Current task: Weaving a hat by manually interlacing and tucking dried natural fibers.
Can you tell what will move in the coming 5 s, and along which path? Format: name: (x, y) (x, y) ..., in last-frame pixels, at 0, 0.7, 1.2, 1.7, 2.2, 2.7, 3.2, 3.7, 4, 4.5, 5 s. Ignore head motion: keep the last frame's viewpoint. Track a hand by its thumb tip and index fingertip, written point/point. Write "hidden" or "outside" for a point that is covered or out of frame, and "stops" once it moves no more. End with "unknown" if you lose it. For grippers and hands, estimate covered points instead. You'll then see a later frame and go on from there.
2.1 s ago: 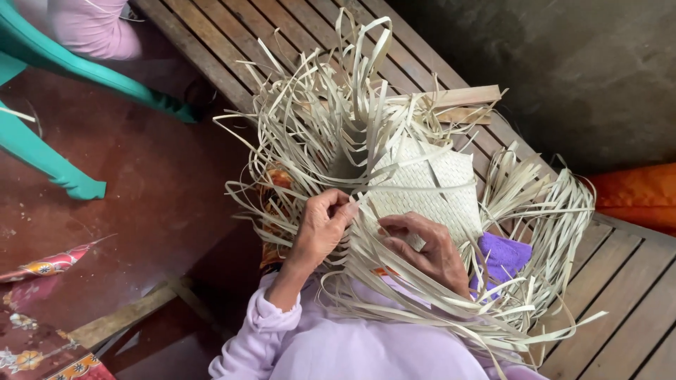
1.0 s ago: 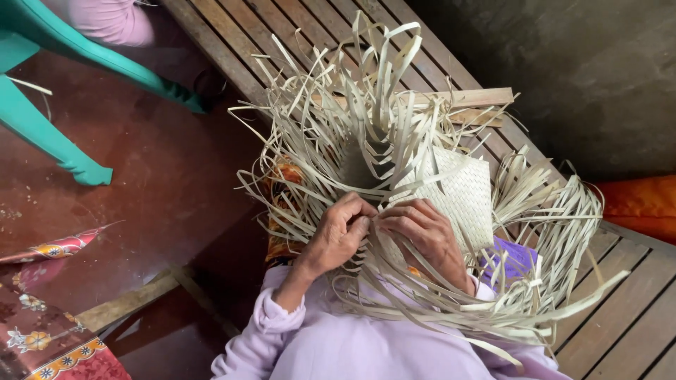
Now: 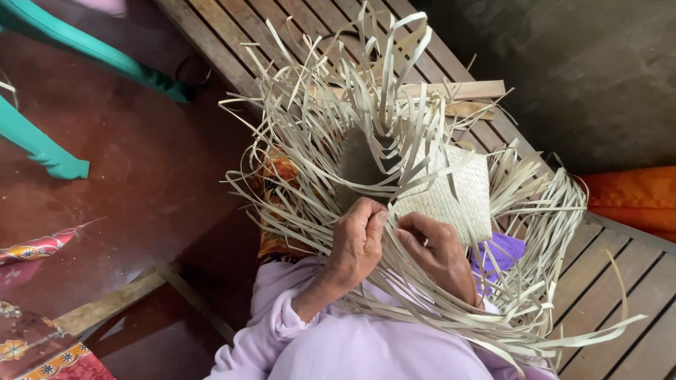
partly woven straw hat with loose fiber ends: (395, 190) (392, 187) (394, 187) (395, 189) (398, 187) (396, 186) (396, 185) (400, 187) (398, 186) (401, 184) (408, 183)
left hand: (380, 210)/(386, 215) (387, 206)/(388, 213) (381, 196)/(390, 202) (389, 203)/(389, 205) (391, 207)/(392, 205) (392, 208)/(391, 215) (389, 200)/(393, 213) (391, 198)/(391, 210) (398, 198)/(394, 212) (386, 199)/(397, 188) (391, 193)/(397, 193)
right hand: (396, 232)/(392, 237) (404, 194)/(394, 202) (396, 213)/(391, 211) (400, 224)/(400, 222) (402, 201)/(403, 213) (422, 201)/(417, 211) (397, 202)/(396, 196) (445, 234)/(426, 243) (473, 221)/(449, 216) (398, 202)/(392, 184) (423, 212)/(421, 210)

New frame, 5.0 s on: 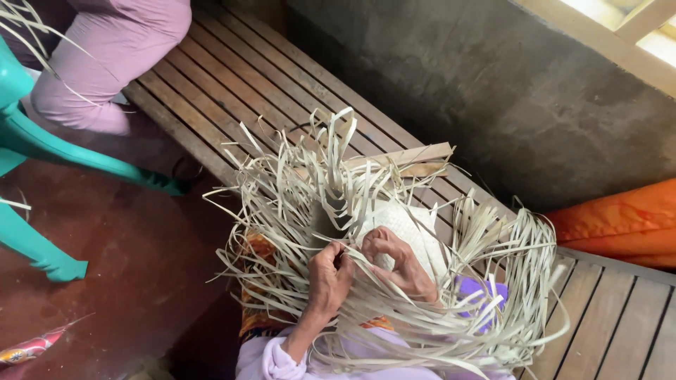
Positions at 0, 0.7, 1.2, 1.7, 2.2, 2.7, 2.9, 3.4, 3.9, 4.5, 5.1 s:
partly woven straw hat with loose fiber ends: (357, 243) (371, 240) (373, 237) stops
left hand: (348, 253)/(354, 252) (357, 242)/(348, 265) (352, 255)/(360, 256) (351, 250)/(341, 251) (347, 259)/(351, 247) (344, 258)/(339, 258) (300, 243)/(304, 247) (234, 248)/(190, 238) (348, 246)/(350, 249) (337, 247)/(341, 248) (337, 259)/(347, 248)
right hand: (365, 266)/(369, 265) (433, 304)/(412, 262) (361, 300)/(357, 253) (364, 288)/(360, 245) (366, 283)/(356, 247) (361, 281)/(352, 244) (361, 279)/(351, 242) (355, 279)/(344, 245) (359, 281)/(354, 244) (348, 263)/(344, 241) (350, 252)/(345, 245)

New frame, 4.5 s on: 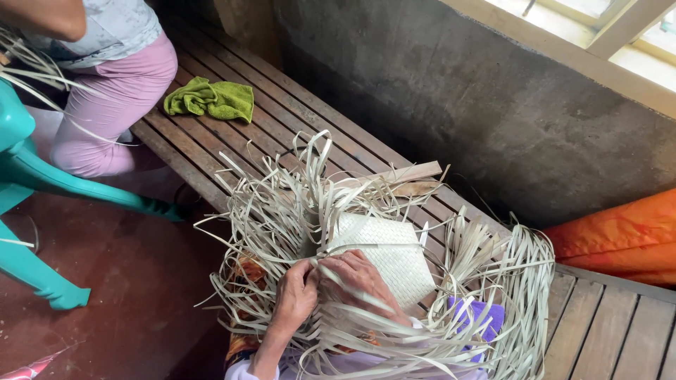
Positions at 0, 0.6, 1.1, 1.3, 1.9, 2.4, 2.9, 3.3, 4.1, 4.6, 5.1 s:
left hand: (318, 270)/(322, 271) (317, 282)/(327, 270) (326, 279)/(331, 280) (332, 276)/(334, 283) (336, 279)/(338, 285) (345, 283)/(337, 289) (333, 278)/(336, 281) (337, 273)/(344, 280) (346, 284)/(345, 283) (337, 279)/(341, 278) (342, 272)/(343, 279)
right hand: (324, 286)/(319, 264) (325, 275)/(319, 268) (334, 287)/(335, 283) (339, 290)/(338, 285) (353, 289)/(354, 294) (342, 282)/(344, 289) (336, 277)/(332, 264) (346, 288)/(343, 283) (347, 274)/(358, 286) (344, 275)/(344, 263) (437, 297)/(382, 292)

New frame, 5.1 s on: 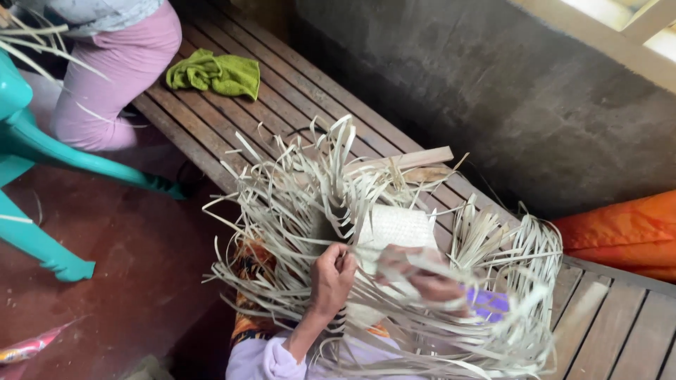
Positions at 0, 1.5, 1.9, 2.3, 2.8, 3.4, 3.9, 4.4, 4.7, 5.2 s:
left hand: (350, 257)/(351, 264) (361, 257)/(356, 259) (345, 253)/(349, 260) (254, 246)/(244, 247) (339, 249)/(335, 250) (347, 261)/(348, 269) (343, 266)/(350, 264) (346, 262)/(347, 255) (345, 258)/(350, 265) (353, 266)/(356, 266)
right hand: (451, 287)/(394, 280) (423, 312)/(418, 314) (465, 308)/(451, 310) (352, 272)/(347, 257) (347, 277)/(343, 266) (347, 272)/(346, 265) (346, 270)/(341, 251) (351, 270)/(351, 266) (352, 270)/(353, 268) (360, 274)/(369, 272)

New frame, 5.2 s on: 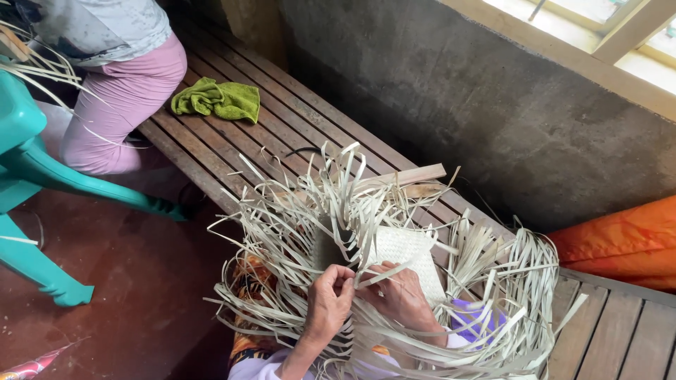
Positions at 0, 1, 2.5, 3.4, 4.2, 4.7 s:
left hand: (351, 280)/(353, 279) (354, 282)/(356, 283) (345, 264)/(353, 263) (357, 271)/(356, 275) (343, 267)/(350, 272) (355, 264)/(356, 269)
right hand: (358, 288)/(366, 285) (362, 283)/(370, 292) (357, 270)/(354, 264) (366, 264)/(363, 274) (357, 273)/(362, 271) (374, 271)/(365, 262)

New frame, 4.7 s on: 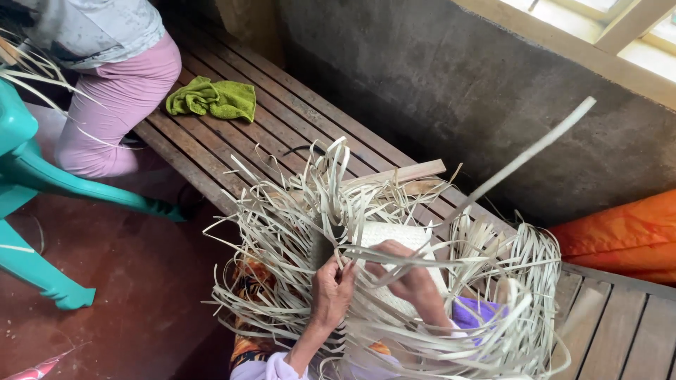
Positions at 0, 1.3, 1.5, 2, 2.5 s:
left hand: (354, 265)/(355, 270) (288, 302)/(294, 293) (283, 299)/(275, 288) (228, 296)/(218, 293) (346, 294)/(348, 297)
right hand: (373, 272)/(364, 264) (357, 317)/(363, 292) (357, 315)/(363, 305) (357, 311)/(359, 308) (355, 328)/(356, 324)

